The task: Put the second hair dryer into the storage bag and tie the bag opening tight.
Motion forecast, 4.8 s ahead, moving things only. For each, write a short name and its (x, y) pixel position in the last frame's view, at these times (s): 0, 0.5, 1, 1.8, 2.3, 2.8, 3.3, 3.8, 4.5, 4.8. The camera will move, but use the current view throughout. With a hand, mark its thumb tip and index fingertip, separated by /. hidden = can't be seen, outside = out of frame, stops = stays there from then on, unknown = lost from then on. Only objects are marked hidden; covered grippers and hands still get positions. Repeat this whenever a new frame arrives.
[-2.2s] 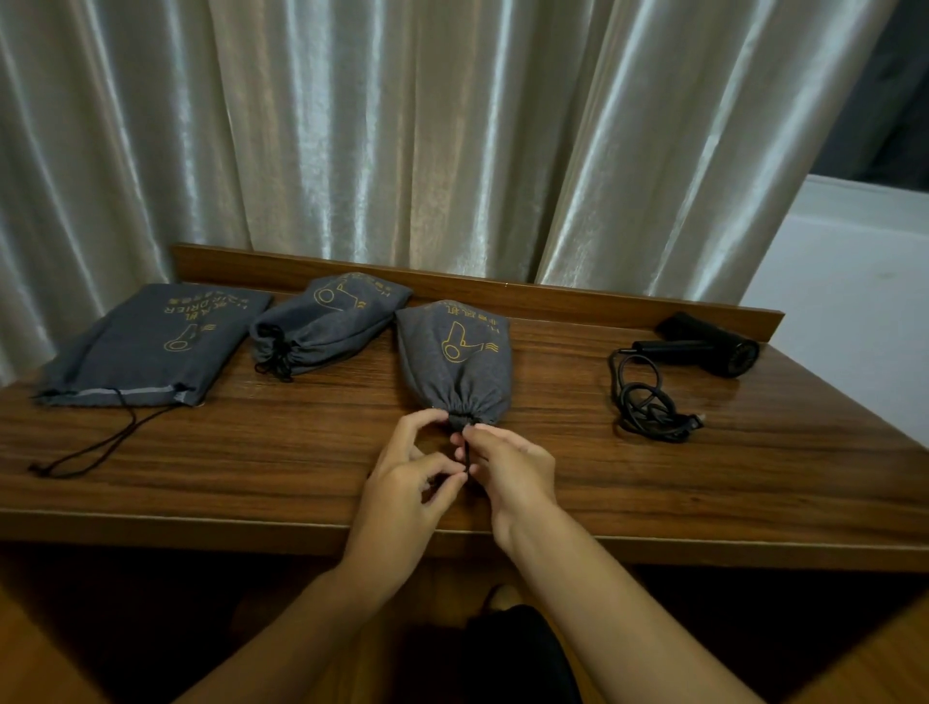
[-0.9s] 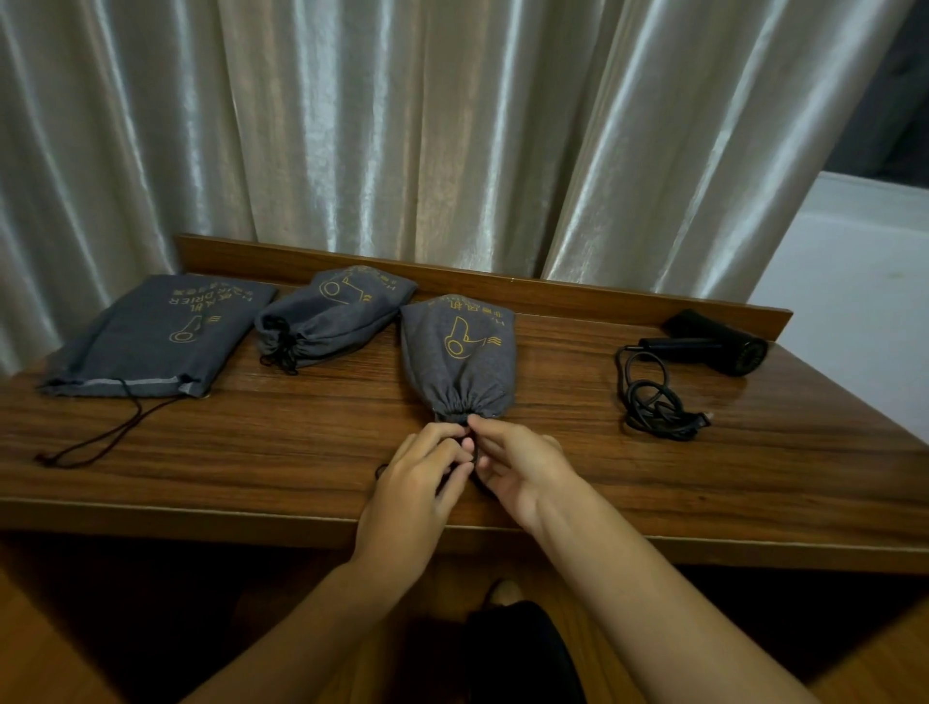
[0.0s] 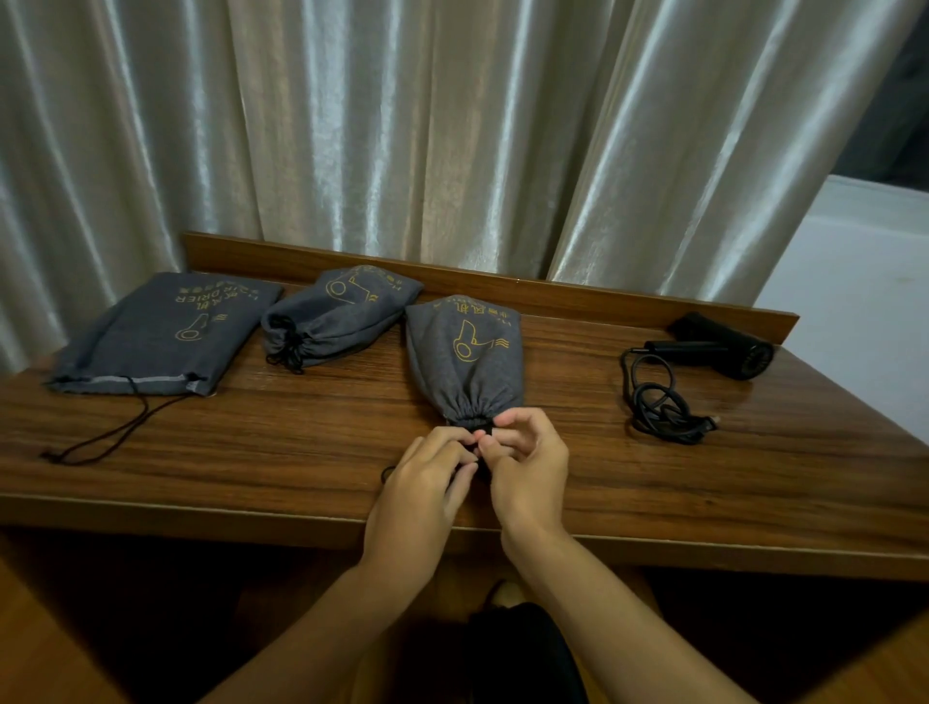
left hand: (473, 466)/(477, 458) (472, 465)/(478, 456) (471, 464)/(477, 452) (471, 459)/(470, 462) (462, 459)/(465, 455) (429, 434)/(436, 446) (408, 451)/(405, 460) (408, 436)/(414, 447) (476, 410)/(478, 399) (473, 411)/(445, 390)
right hand: (484, 440)/(490, 423) (479, 438)/(477, 423) (496, 435)/(487, 425) (516, 419)/(511, 399) (538, 426)/(544, 436) (631, 405)/(619, 417) (596, 449)/(618, 415) (539, 413)/(528, 436) (513, 393)/(499, 386) (499, 400)/(497, 396)

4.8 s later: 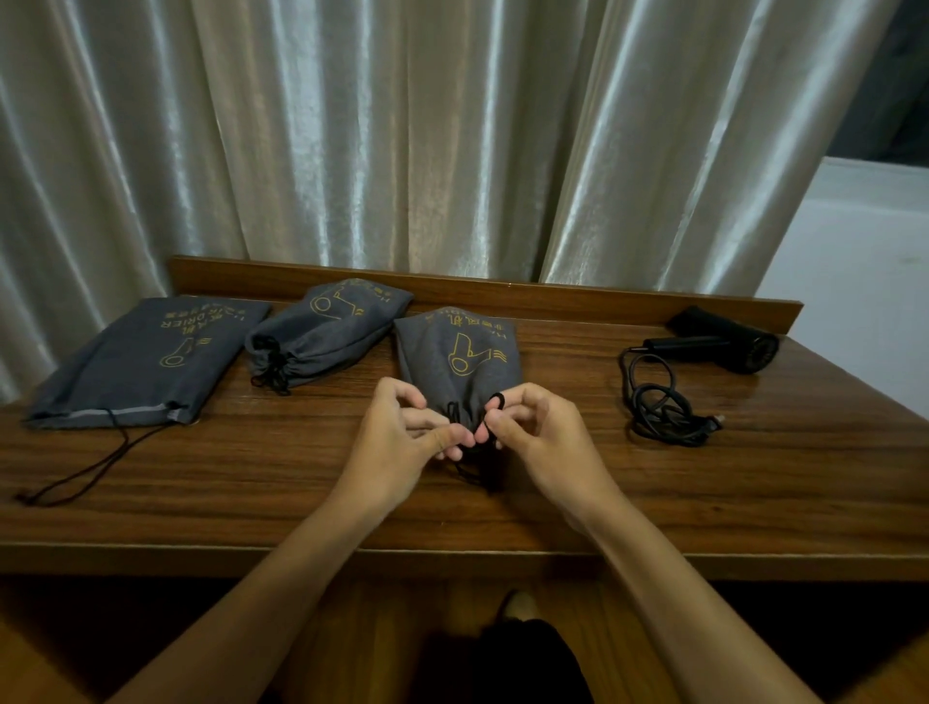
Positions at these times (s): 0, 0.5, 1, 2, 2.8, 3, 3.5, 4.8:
left hand: (461, 426)/(430, 405) (466, 421)/(468, 405) (468, 424)/(467, 380) (464, 431)/(460, 427) (466, 415)/(466, 404) (467, 418)/(467, 414) (466, 423)/(468, 436) (441, 420)/(441, 427)
right hand: (487, 414)/(485, 409) (473, 405)/(467, 412) (473, 409)/(461, 409) (467, 403)/(468, 405) (466, 413)/(467, 404) (476, 420)/(477, 410) (483, 422)/(481, 415) (482, 423)/(486, 421)

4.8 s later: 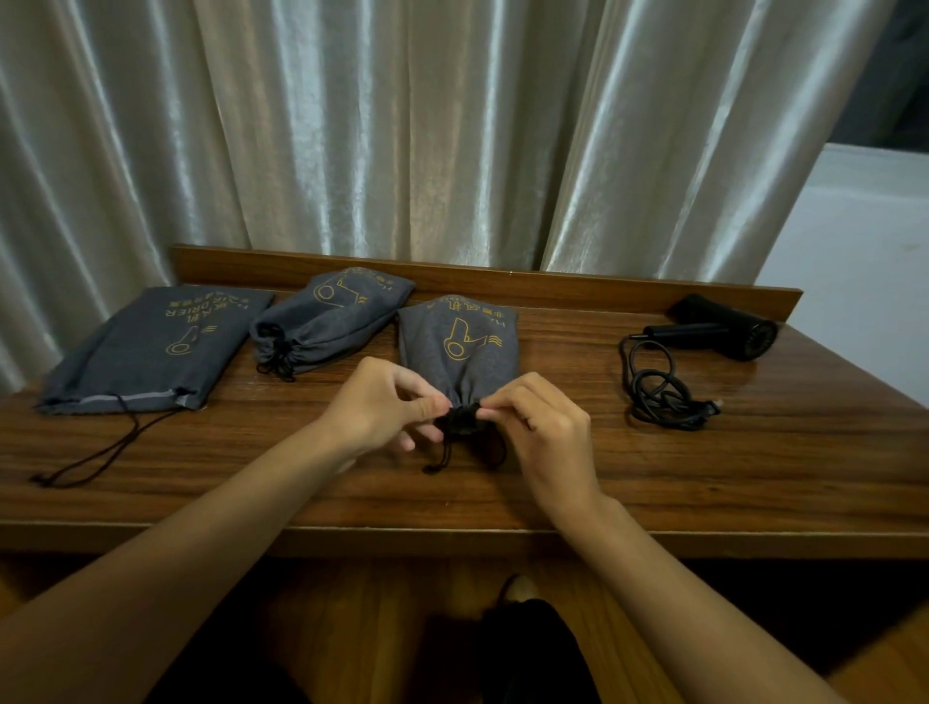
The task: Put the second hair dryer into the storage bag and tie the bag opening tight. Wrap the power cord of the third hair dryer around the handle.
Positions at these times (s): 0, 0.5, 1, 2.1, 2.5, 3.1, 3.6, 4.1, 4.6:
gray drawstring storage bag: (459, 357) (452, 369) (451, 364) (405, 305) (428, 306) stops
black hair dryer with power cord: (710, 332) (710, 332) (710, 332) (710, 332) (710, 332) (710, 332) (711, 338) (639, 359) (628, 359)
left hand: (445, 404)/(445, 410) (419, 429)/(409, 433) (405, 429)/(399, 435) (374, 375)/(360, 337) (367, 371)/(354, 334) (363, 387)/(357, 372) (366, 390)/(375, 379) (534, 434)/(523, 390) (554, 452)/(555, 418)
right hand: (485, 406)/(489, 404) (494, 430)/(499, 431) (501, 428)/(504, 430) (390, 358)/(412, 319) (391, 389)/(441, 326) (630, 388)/(658, 359) (596, 439)/(568, 409) (620, 359)/(621, 375) (602, 341)/(619, 360)

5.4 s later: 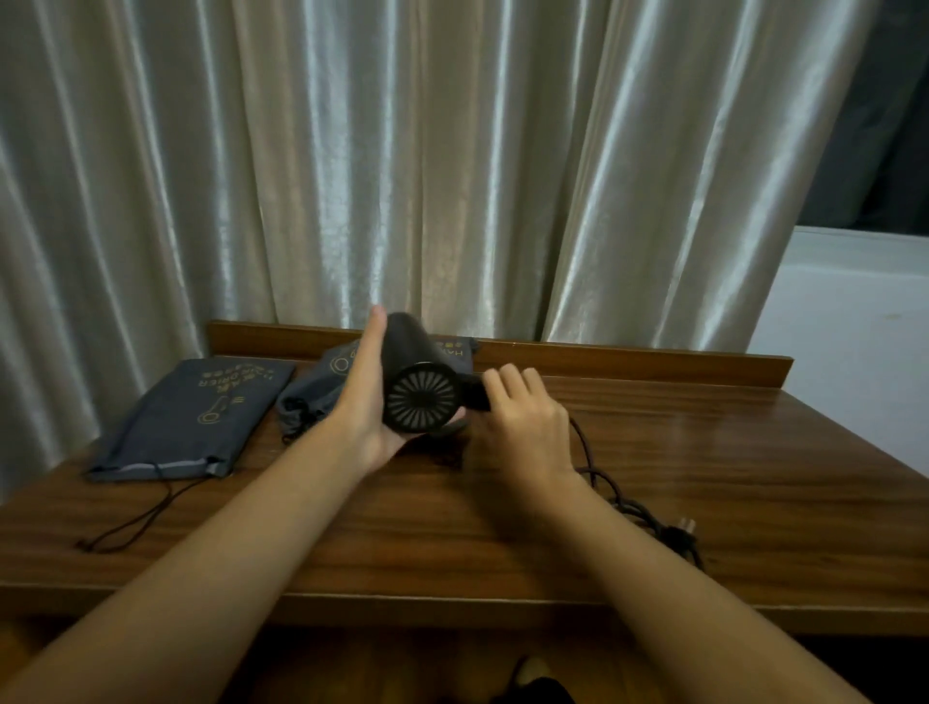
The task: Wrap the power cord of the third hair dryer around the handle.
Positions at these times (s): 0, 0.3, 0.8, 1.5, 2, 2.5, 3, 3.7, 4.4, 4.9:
black hair dryer with power cord: (447, 388) (382, 435) (340, 471) stops
left hand: (393, 314)/(417, 351) (347, 401)/(358, 417) (313, 444)/(305, 465) (313, 437)/(277, 481) (520, 478)/(486, 446) (530, 505)/(509, 500) (512, 486)/(510, 495) (508, 478)/(501, 491) (492, 471)/(492, 483) (549, 519)/(531, 479)
right hand: (476, 404)/(490, 381) (446, 469)/(464, 407) (529, 524)/(566, 463) (495, 517)/(540, 450) (540, 496)/(528, 467) (549, 476)/(539, 469) (541, 480)/(524, 463) (538, 471)/(523, 480) (542, 471)/(538, 488) (567, 454)/(551, 475)

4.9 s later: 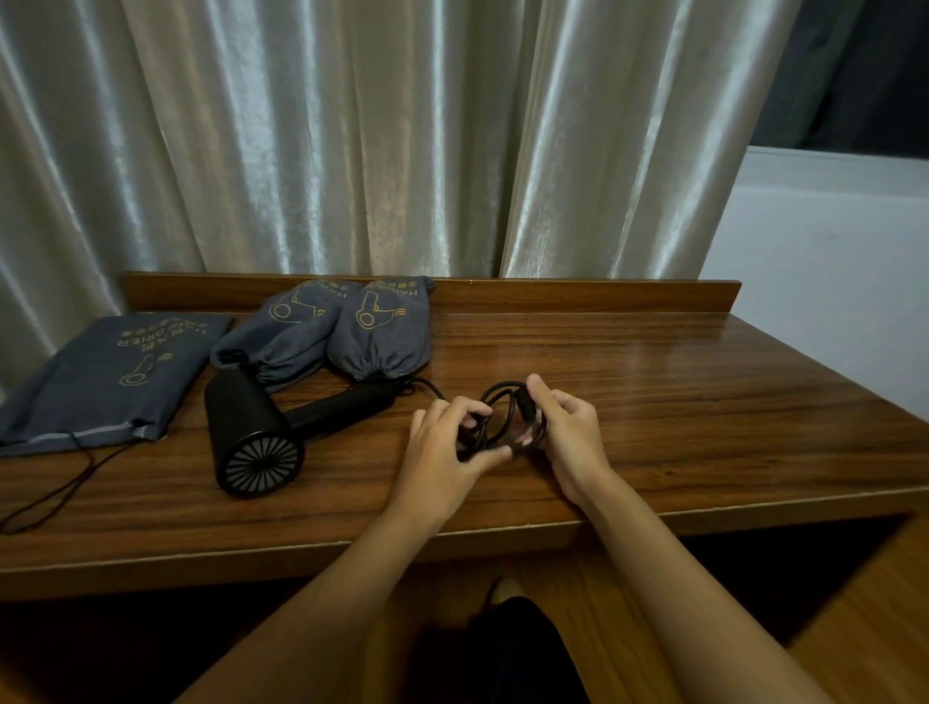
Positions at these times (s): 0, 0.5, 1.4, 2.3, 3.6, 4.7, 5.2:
left hand: (513, 448)/(494, 411) (424, 395)/(446, 403) (425, 417)/(432, 406) (430, 423)/(417, 394) (448, 415)/(430, 402) (415, 377)/(431, 377) (477, 352)/(477, 359)
right hand: (530, 383)/(515, 407) (526, 398)/(504, 389) (501, 403)/(509, 385) (492, 433)/(512, 418) (452, 435)/(474, 410) (513, 372)/(503, 367) (532, 367)/(514, 357)

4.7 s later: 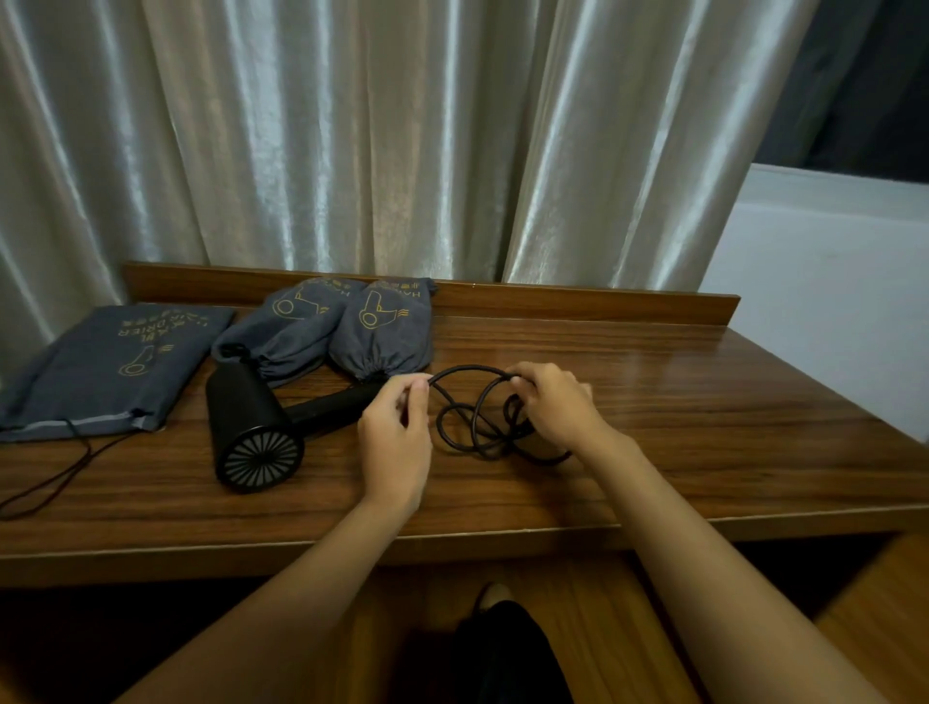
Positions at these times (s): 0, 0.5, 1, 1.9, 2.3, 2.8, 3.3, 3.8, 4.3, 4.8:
left hand: (418, 378)/(433, 378) (481, 355)/(480, 363) (481, 392)/(475, 393) (433, 378)/(453, 382) (454, 424)/(419, 386) (474, 409)/(469, 426) (475, 406)/(471, 419) (419, 401)/(432, 407) (460, 405)/(454, 403) (461, 406)/(448, 395)
right hand: (515, 376)/(504, 371) (534, 373)/(516, 362) (522, 383)/(507, 366) (566, 389)/(554, 383) (530, 410)/(529, 396) (506, 421)/(502, 411) (508, 400)/(525, 368) (524, 405)/(510, 368) (509, 385)/(515, 390) (547, 364)/(524, 390)

